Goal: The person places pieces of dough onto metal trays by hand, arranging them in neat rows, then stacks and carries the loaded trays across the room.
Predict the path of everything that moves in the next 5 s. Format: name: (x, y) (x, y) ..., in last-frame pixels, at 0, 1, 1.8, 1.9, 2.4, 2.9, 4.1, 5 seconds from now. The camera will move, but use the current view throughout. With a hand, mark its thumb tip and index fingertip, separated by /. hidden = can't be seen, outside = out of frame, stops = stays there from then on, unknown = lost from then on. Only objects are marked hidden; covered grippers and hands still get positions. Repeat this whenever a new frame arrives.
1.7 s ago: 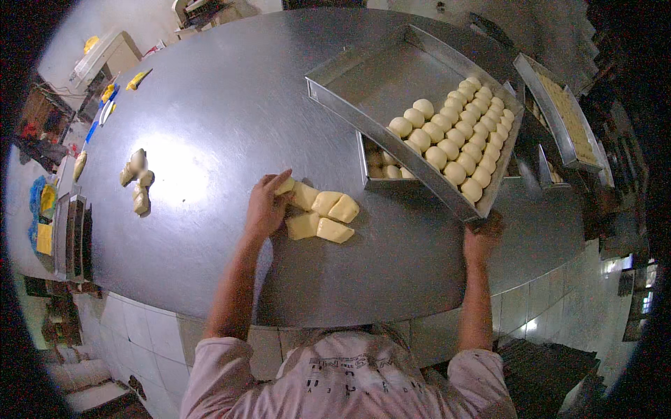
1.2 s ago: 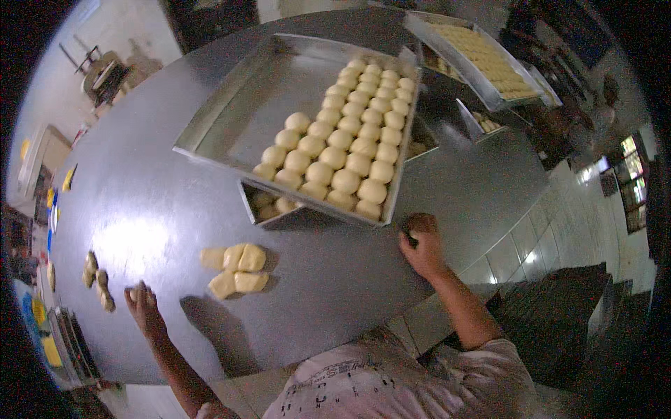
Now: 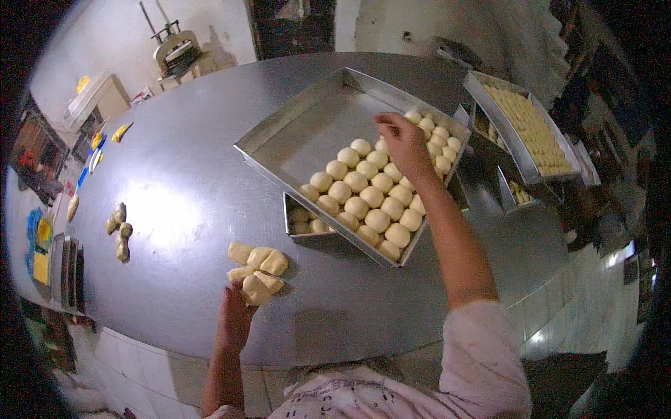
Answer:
pale dough piece: (239, 273) hidden hidden (463, 271) (421, 211) (359, 136) stops
pale dough piece: (269, 282) (275, 292) (298, 296) (279, 292) (276, 300) (392, 307) hidden (368, 127)
pale dough piece: (255, 291) (261, 295) (280, 288) (260, 286) (246, 297) (192, 300) (263, 278) (269, 294)
left hand: (225, 285)/(246, 274) (275, 306)/(266, 283) (287, 296)/(280, 279) (269, 298)/(260, 279) (262, 305)/(238, 282) (196, 299)/(202, 291) (280, 277)/(273, 270) (252, 303)/(267, 297)
right hand: (380, 128)/(379, 122) (422, 260)/(434, 253) (442, 267)/(453, 256) (452, 266)/(459, 255) (371, 116)/(373, 112) (385, 310)/(387, 298) (441, 260)/(451, 248) (344, 183)/(339, 162)

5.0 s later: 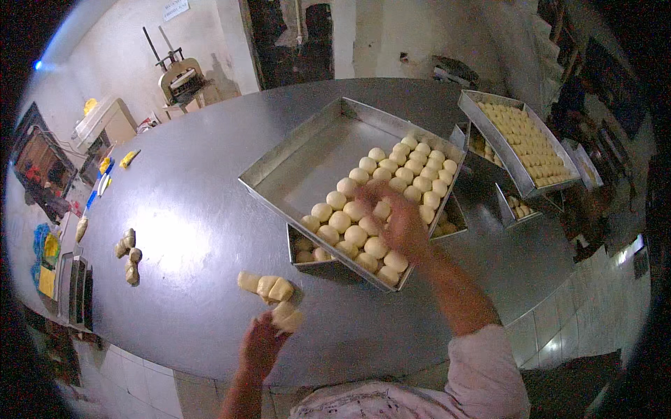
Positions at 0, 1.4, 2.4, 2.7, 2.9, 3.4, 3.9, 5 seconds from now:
pale dough piece: (286, 316) hidden hidden (389, 148) stops
pale dough piece: (248, 282) (204, 295) (262, 323) (355, 347) (423, 321) hidden hidden (394, 139)
pale dough piece: (281, 290) (281, 290) (281, 290) (281, 290) (281, 290) (305, 302) (300, 292) (304, 292)
pale dough piece: (266, 287) (266, 287) (266, 287) (266, 287) (266, 287) (276, 290) (285, 293) hidden
left hand: (270, 324)/(284, 319) (218, 287)/(211, 293) (243, 323)/(260, 317) (302, 337)/(315, 330) (245, 291)/(245, 281) (300, 307)/(297, 294) (298, 301)/(293, 280) (299, 309)/(296, 291)
right hand: (358, 213)/(353, 192) (417, 293)/(427, 283) (392, 161)/(388, 151) (355, 348)/(349, 335) (419, 314)/(430, 299) (415, 288)/(424, 287) (436, 298)/(446, 288) (401, 176)/(395, 161)

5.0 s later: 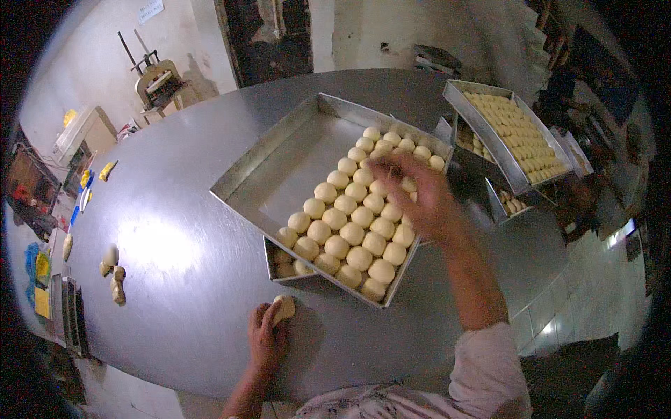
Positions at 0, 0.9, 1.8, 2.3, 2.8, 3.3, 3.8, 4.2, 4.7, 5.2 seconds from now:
pale dough piece: (285, 306) hidden hidden (420, 159) (273, 225) stops
pale dough piece: hidden (209, 347) (253, 324) (222, 352) (265, 362) (365, 333) (437, 298) (474, 274) (437, 194) (288, 210)
left hand: (281, 323)/(276, 306) (224, 346)/(216, 345) (273, 322)/(261, 322) (237, 344)/(227, 351) (221, 356)/(255, 352) (261, 318)/(257, 307) (249, 315)/(246, 305) (255, 315)/(251, 303) (256, 322)/(249, 306) (219, 314)/(214, 304)
right hand: (377, 186)/(370, 168) (381, 325)/(392, 314) (442, 283)/(448, 273) (419, 170)/(421, 144) (262, 362)/(249, 343) (422, 292)/(432, 282) (440, 297)/(444, 290) (464, 282)/(471, 271) (440, 199)/(438, 169) (244, 277)/(239, 262)

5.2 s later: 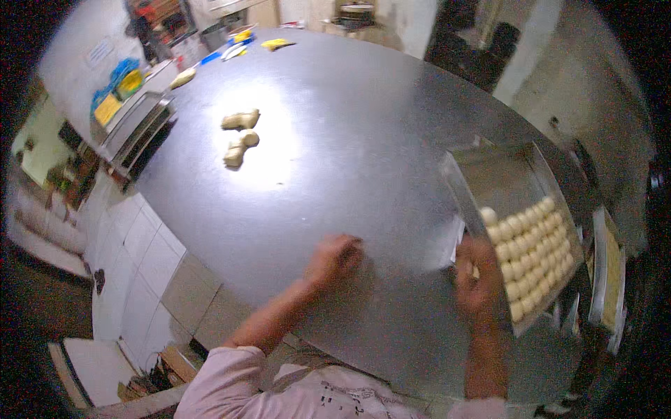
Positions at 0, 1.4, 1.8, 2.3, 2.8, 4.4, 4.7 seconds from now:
pale dough piece: (248, 138) hidden hidden hidden (546, 348) (492, 209) (492, 209)
pale dough piece: (238, 148) (414, 279) (420, 303) (437, 309) (380, 288) hidden (506, 361)
pale dough piece: (233, 159) (438, 264) (433, 299) (465, 309) (397, 292) (435, 306) (432, 302)
left hand: (355, 254)/(356, 241) (413, 265)/(417, 238) (413, 302)/(415, 282) (435, 307)/(433, 294) (378, 293)/(378, 278) (404, 306)/(407, 289) (406, 296)/(401, 290)
right hand: (458, 251)/(459, 236) (513, 349)/(528, 344) (523, 339)/(532, 337) (521, 341)/(524, 341) (546, 349)/(549, 341) (511, 346)/(519, 346) (511, 352)/(520, 350)

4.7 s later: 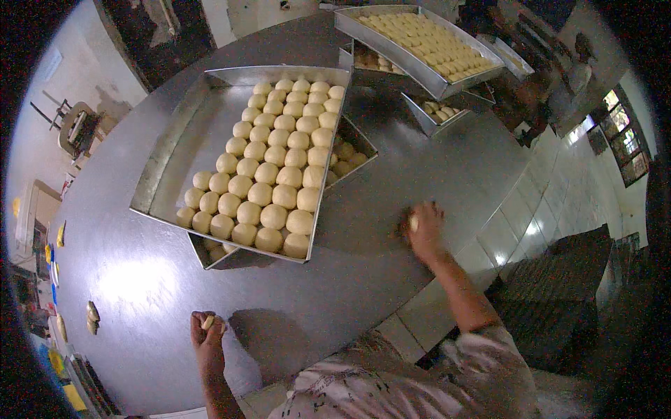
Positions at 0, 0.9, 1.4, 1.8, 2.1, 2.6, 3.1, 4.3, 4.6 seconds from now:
pale dough piece: (413, 222) (301, 71) (211, 163) stops
pale dough piece: (210, 323) (225, 349) (211, 333) (259, 326) (255, 332) (251, 331) (344, 315) hidden hidden
pale dough piece: hidden hidden hidden (91, 326) (102, 320) (131, 305) (230, 328) (194, 325) (210, 301)
pale dough piece: (92, 326) (92, 326) (92, 326) (92, 326) (99, 320) (119, 304) (208, 310) (177, 332) (191, 310)
double chunk of pale dough: (92, 312) (92, 312) (92, 312) (92, 312) (94, 314) (134, 313) (240, 316) (261, 305) (261, 305)
left hand: (221, 319)/(212, 321) (229, 342)/(223, 351) (202, 356)/(195, 339) (105, 342)/(103, 341) (90, 314)/(95, 321) (134, 305)/(132, 294) (218, 318)/(211, 296) (186, 325)/(183, 323) (201, 307)/(196, 301)
right hand: (399, 219)/(406, 207) (309, 75)/(314, 53) (173, 323)/(156, 304) (244, 334)/(236, 325) (239, 339)/(236, 328) (233, 335)/(227, 327) (334, 326)/(330, 316) (371, 217)/(379, 214) (386, 218)/(394, 206)

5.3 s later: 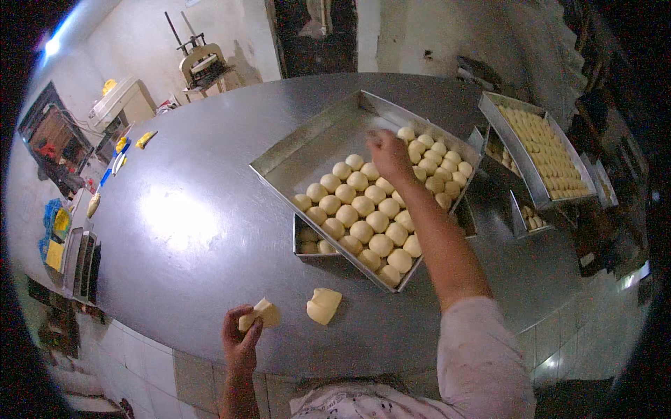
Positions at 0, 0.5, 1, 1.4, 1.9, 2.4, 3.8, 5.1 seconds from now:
pale dough piece: (267, 313) (350, 349) (408, 327) (430, 316) (464, 233) (487, 112) (361, 153) (361, 153)
pale dough piece: (247, 321) (253, 333) (202, 312) (238, 298) (314, 287) (284, 321) hidden (366, 146)
double chunk of pale dough: (324, 306) (324, 306) (324, 306) (324, 306) (324, 306) (324, 306) (339, 303) (304, 298)
left hand: (258, 322)/(247, 309) (266, 333)/(266, 324) (215, 310)/(211, 306) (234, 292)/(232, 295) (298, 302)/(292, 285) (286, 321)/(274, 321) (340, 314)/(339, 295) (303, 312)/(305, 296)
right hand: (368, 142)/(368, 135) (351, 356)/(347, 344) (401, 319)/(411, 311) (423, 307)/(432, 303) (451, 280)/(458, 269) (486, 116)/(493, 104) (395, 311)/(405, 306) (395, 285)/(392, 267)

